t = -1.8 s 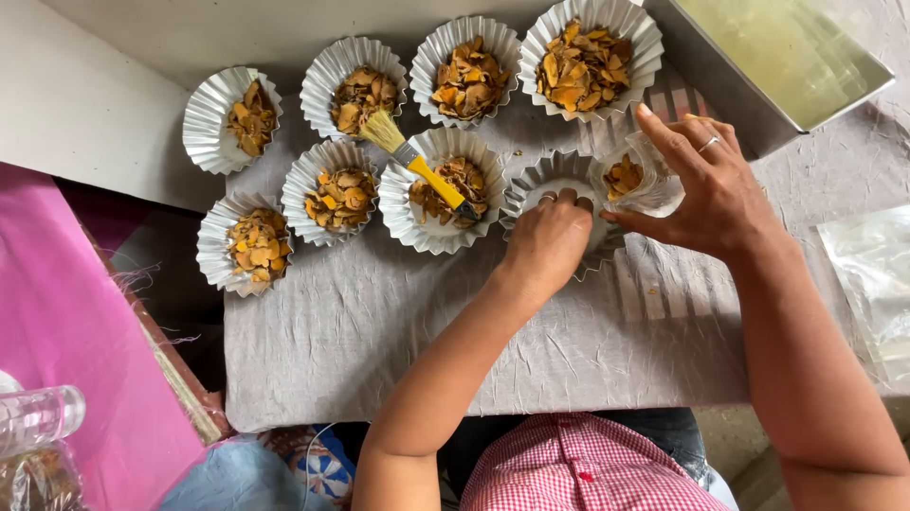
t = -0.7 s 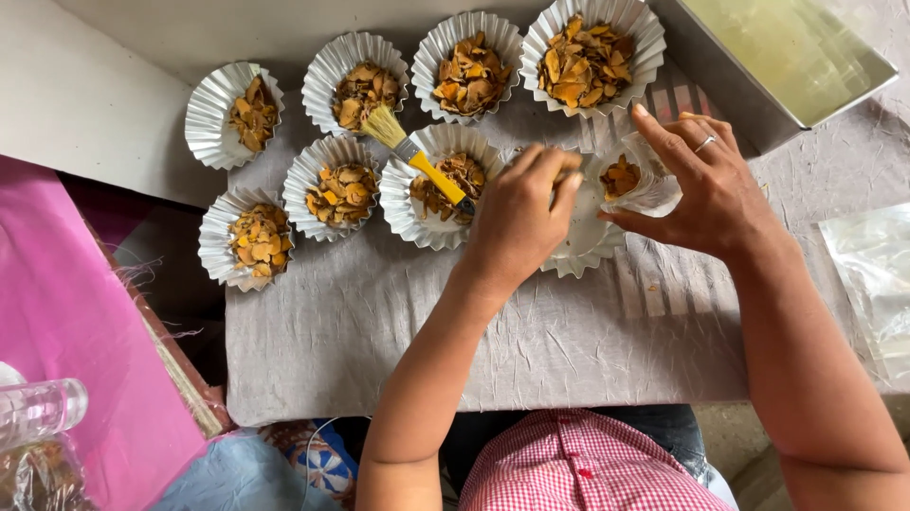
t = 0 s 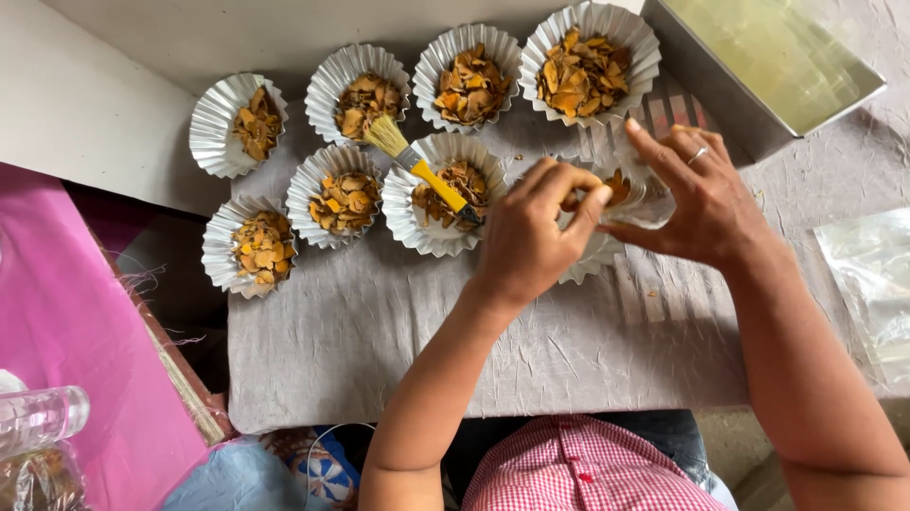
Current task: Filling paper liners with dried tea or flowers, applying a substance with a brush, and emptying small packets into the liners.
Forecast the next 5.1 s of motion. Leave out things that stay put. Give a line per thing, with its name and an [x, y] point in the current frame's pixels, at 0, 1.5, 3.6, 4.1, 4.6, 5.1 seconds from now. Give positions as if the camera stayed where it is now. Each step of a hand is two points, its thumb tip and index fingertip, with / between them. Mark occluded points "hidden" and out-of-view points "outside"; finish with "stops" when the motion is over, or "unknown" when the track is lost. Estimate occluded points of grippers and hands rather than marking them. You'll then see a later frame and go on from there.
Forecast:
yellow-handled brush: [421, 169] [421, 169] [421, 169] [421, 169] [423, 173] [325, 221]
small clear packet of dried slices: [623, 186] [550, 338] hidden hidden hidden hidden
fluted metal cup: [577, 224] [577, 224] [545, 232] [520, 235] stops
fluted metal cup: [444, 194] [444, 194] [444, 194] [444, 194] [444, 194] [418, 201]
left hand: [601, 194]/[594, 190] [540, 331]/[525, 300] [554, 289]/[553, 269] [506, 278]/[507, 262] [426, 190]/[431, 178] [335, 225]/[328, 206]
right hand: [609, 231]/[630, 126] [570, 304]/[555, 296] unknown

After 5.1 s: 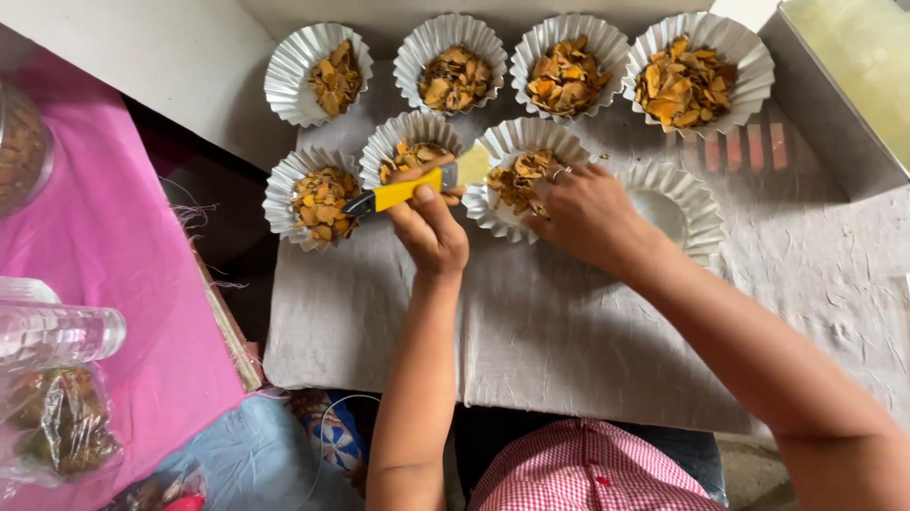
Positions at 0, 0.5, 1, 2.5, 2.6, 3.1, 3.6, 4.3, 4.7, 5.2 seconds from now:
yellow-handled brush: [422, 183] [469, 188] [495, 188] [493, 188] [497, 190] [518, 183] [511, 178] [503, 177] [526, 176] [509, 177]
fluted metal cup: [523, 179] [592, 184] stops
dried orange-brown slices: [523, 182] [546, 187] [575, 186] [581, 181] [582, 179] [604, 185] [698, 219] [600, 170] [626, 152] [716, 215]
left hand: [432, 189]/[426, 169] [495, 181]/[479, 178] [523, 186]/[498, 181] [511, 185]/[495, 175] [518, 188]/[501, 177] [553, 183]/[534, 172] [530, 182]/[517, 174] [529, 177]/[523, 161] [546, 179]/[544, 166] [528, 182]/[524, 167]
right hand: [532, 212]/[543, 197] [565, 188]/[566, 175] [597, 177]/[599, 173] [593, 195]/[596, 185] [598, 191]/[595, 178] [614, 184]/[612, 169] [710, 197]/[706, 179] [594, 184]/[599, 173] [617, 163]/[623, 155] [738, 208]/[762, 174]

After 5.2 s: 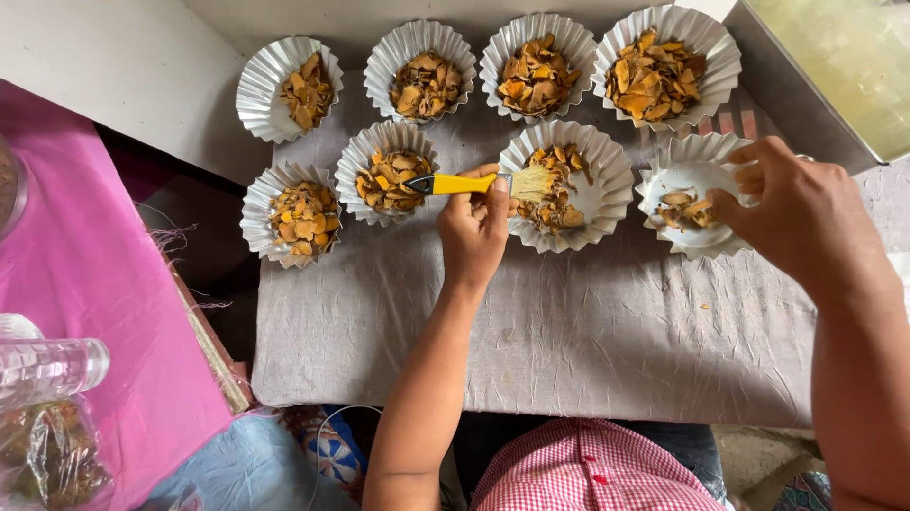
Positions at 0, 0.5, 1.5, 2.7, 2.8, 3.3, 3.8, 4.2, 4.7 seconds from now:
yellow-handled brush: [481, 183] [483, 185] [466, 188] [469, 195] [468, 197] [478, 193] [476, 201] [471, 198] [470, 195]
dried orange-brown slices: [687, 210] [687, 210] [682, 206] [556, 178] [559, 171] [569, 154] [678, 159] [711, 210] [560, 181]
right hand: [712, 200]/[734, 164] [565, 227]/[566, 217] [684, 201]/[697, 181] [566, 180]/[562, 171] [570, 178]/[565, 167] [578, 163]/[574, 158] [688, 180]/[683, 167] [581, 207]/[568, 184] [564, 177]/[559, 164]

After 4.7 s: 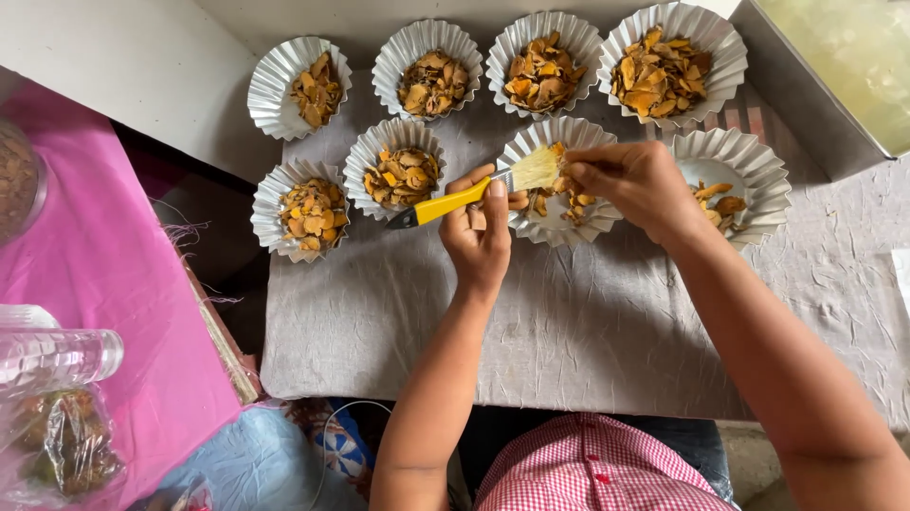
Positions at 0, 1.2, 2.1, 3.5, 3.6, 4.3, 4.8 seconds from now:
yellow-handled brush: [476, 190] [466, 193] [479, 188] [478, 190] [478, 190] [475, 188] [458, 184]
dried orange-brown slices: [566, 177] [702, 211] [564, 173] [565, 171] [567, 181] [698, 215] [698, 215]
left hand: [501, 188]/[499, 169] [491, 187]/[482, 167] [509, 186]/[499, 165] [504, 187]/[495, 167] [504, 189]/[500, 170] [500, 186]/[495, 170] [484, 179]/[472, 160]
right hand: [570, 173]/[565, 160] [548, 203]/[549, 175] [573, 192]/[573, 180] [573, 197]/[567, 181] [573, 189]/[571, 169] [693, 202]/[694, 176] [534, 210]/[528, 198]

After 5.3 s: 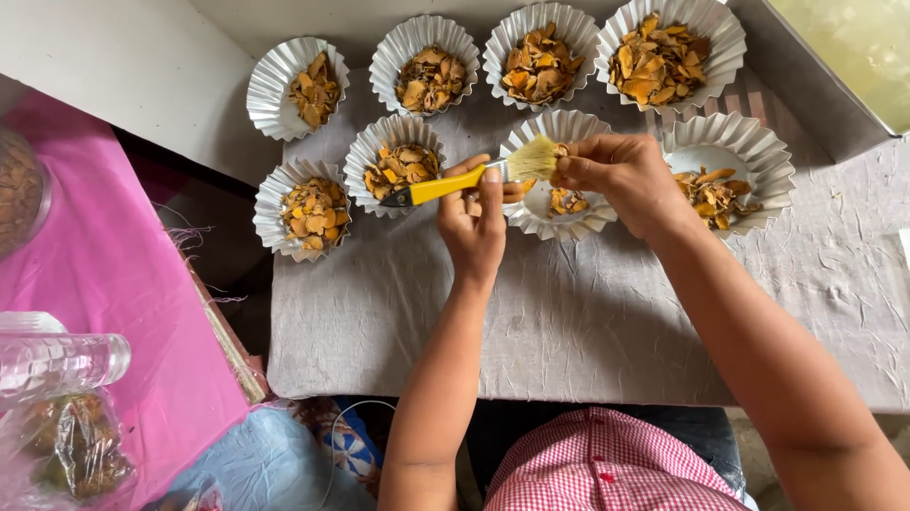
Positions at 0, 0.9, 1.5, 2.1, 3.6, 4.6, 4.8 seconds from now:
dried orange-brown slices: [562, 159] [701, 196] [556, 181] [551, 193] [619, 167] [551, 187] [551, 182]
left hand: [490, 175]/[486, 158] [505, 176]/[500, 161] [503, 171]/[495, 154] [493, 171]/[484, 157] [506, 182]/[502, 166] stops
right hand: [561, 165]/[560, 157] [733, 196]/[727, 177] [562, 206]/[557, 173] [546, 206]/[543, 197] [624, 171]/[620, 163] [563, 196]/[571, 193] [564, 191]/[560, 181]

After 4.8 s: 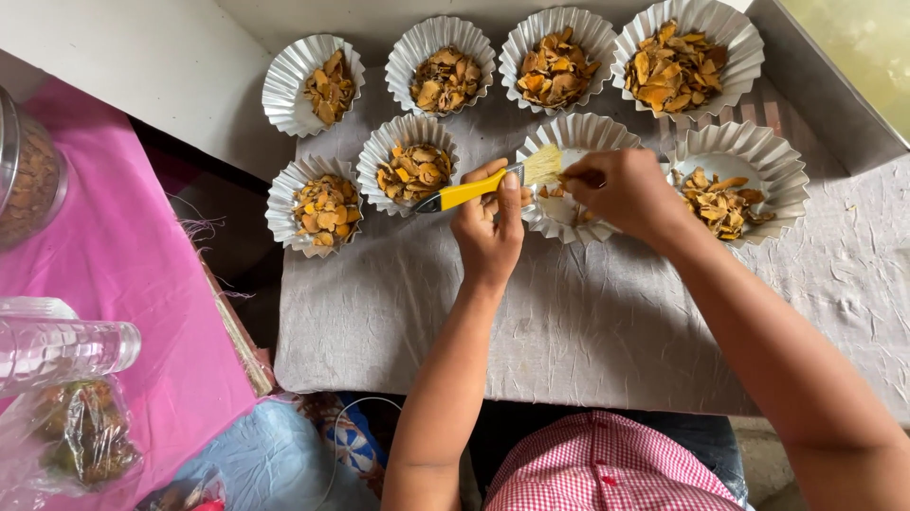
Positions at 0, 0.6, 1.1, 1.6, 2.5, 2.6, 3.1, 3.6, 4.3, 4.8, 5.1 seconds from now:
yellow-handled brush: [489, 183] [492, 189] [560, 213] [488, 180] [485, 188] [508, 193] [503, 186] [498, 181] [492, 180] [495, 194] [496, 192]
dried orange-brown slices: [563, 183] [626, 159] [727, 196] [727, 196] [587, 179] [591, 181] [717, 205] [717, 205] [717, 205] [583, 166] [708, 213]
left hand: [514, 181]/[506, 163] [516, 185]/[509, 168] [580, 216]/[576, 200] [507, 176]/[502, 159] [507, 184]/[504, 166] [528, 190]/[526, 175] [523, 186]/[521, 170] [520, 178]/[513, 161] [515, 177]/[505, 161] [519, 191]/[515, 175] [515, 191]/[511, 174]
right hand: [574, 193]/[570, 182] [638, 171]/[629, 169] [666, 192]/[667, 165] [599, 202]/[594, 177] [587, 194]/[588, 188] [586, 189]/[586, 186] [729, 197]/[734, 218] [582, 214]/[585, 194] [552, 213]/[555, 208] [591, 172]/[589, 173] [704, 187]/[727, 203]

